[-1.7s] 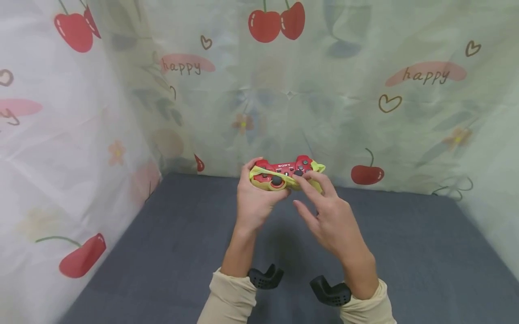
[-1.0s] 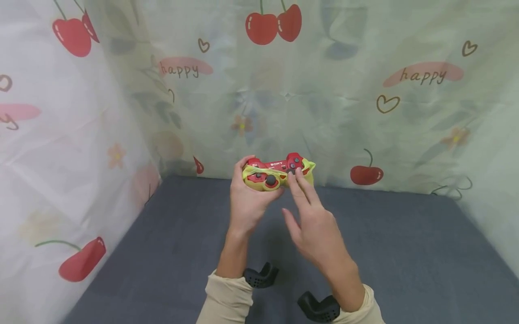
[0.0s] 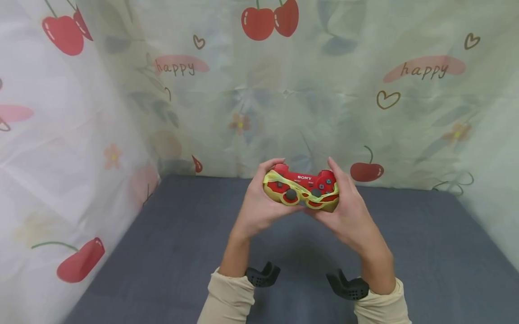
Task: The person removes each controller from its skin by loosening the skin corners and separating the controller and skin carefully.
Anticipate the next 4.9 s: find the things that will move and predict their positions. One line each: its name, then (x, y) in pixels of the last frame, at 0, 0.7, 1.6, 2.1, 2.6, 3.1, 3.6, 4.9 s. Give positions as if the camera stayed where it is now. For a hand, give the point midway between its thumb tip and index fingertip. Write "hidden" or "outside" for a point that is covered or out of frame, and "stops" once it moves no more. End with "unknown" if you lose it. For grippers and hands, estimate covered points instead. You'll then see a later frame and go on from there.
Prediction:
red game controller: (302, 184) (309, 185) (305, 192) (308, 193) (307, 199) (304, 205) (307, 201) (317, 197)
yellow-green silicone controller skin: (301, 193) (306, 194) (308, 204) (311, 206) (312, 212) (308, 216) (311, 210) (318, 210)
left hand: (291, 182) (294, 185) (299, 199) (301, 201) (302, 206) (301, 214) (302, 205) (309, 208)
right hand: (316, 185) (320, 190) (316, 187) (318, 185) (313, 187) (309, 191) (314, 189) (327, 183)

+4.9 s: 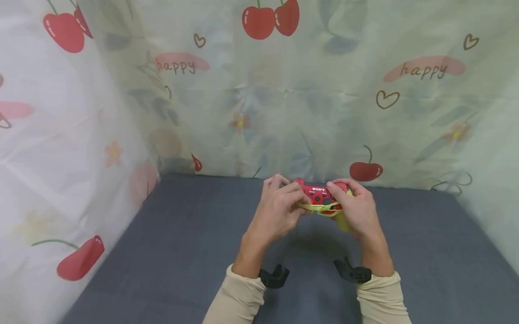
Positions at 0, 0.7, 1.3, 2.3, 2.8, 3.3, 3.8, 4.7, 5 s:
red game controller: (317, 195) (322, 188) (318, 197) (313, 197) (318, 196) (322, 187) (323, 185) (327, 184) (332, 186)
yellow-green silicone controller skin: (318, 209) (323, 200) (319, 210) (314, 209) (318, 207) (322, 202) (322, 199) (324, 196) (329, 198)
left hand: (309, 206) (311, 199) (313, 208) (306, 205) (311, 207) (311, 199) (311, 193) (306, 186) (305, 191)
right hand: (326, 182) (334, 178) (326, 184) (320, 187) (328, 184) (331, 179) (334, 176) (340, 174) (344, 175)

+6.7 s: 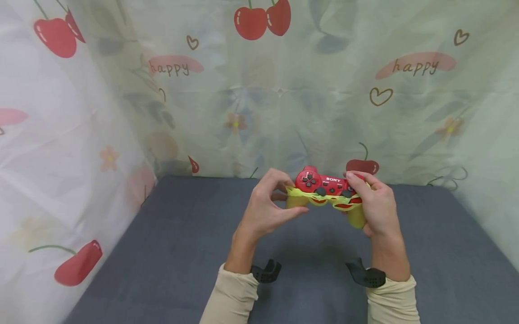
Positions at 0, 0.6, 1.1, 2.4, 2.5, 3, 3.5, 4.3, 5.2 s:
red game controller: (332, 186) (331, 182) (310, 166) (299, 161) (297, 161) (307, 164) (308, 164) (308, 176) (297, 197)
yellow-green silicone controller skin: (329, 199) (328, 193) (310, 178) (298, 173) (295, 173) (305, 177) (307, 173) (308, 182) (297, 201)
left hand: (299, 198) (300, 188) (282, 178) (270, 174) (269, 174) (277, 178) (278, 180) (279, 194) (275, 207)
right hand: (342, 173) (343, 171) (337, 169) (327, 181) (325, 183) (335, 191) (334, 187) (334, 193) (316, 207)

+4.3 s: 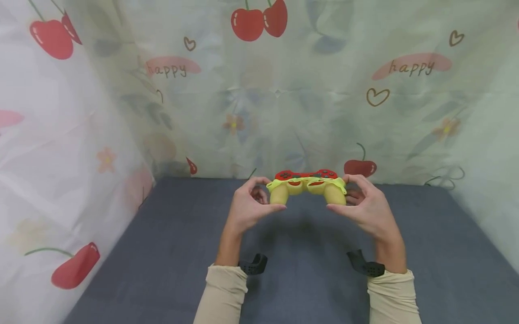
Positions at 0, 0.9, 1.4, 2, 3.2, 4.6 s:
red game controller: (306, 176) (295, 197) (299, 195) stops
yellow-green silicone controller skin: (306, 183) (295, 202) (300, 199) (298, 202) (300, 204) (300, 206)
left hand: (277, 195) (273, 207) (279, 204) stops
right hand: (331, 193) (314, 207) stops

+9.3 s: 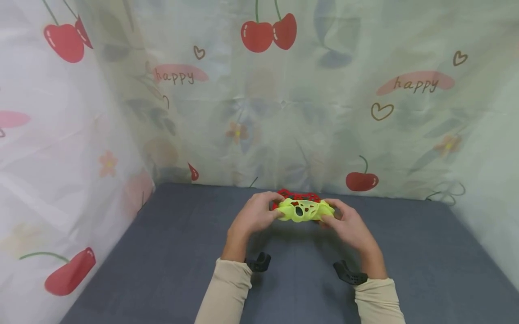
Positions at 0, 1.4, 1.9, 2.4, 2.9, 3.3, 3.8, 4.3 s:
left hand: (284, 207) (287, 205) (278, 194) (280, 194) (278, 192) (278, 192) (278, 192) (284, 200)

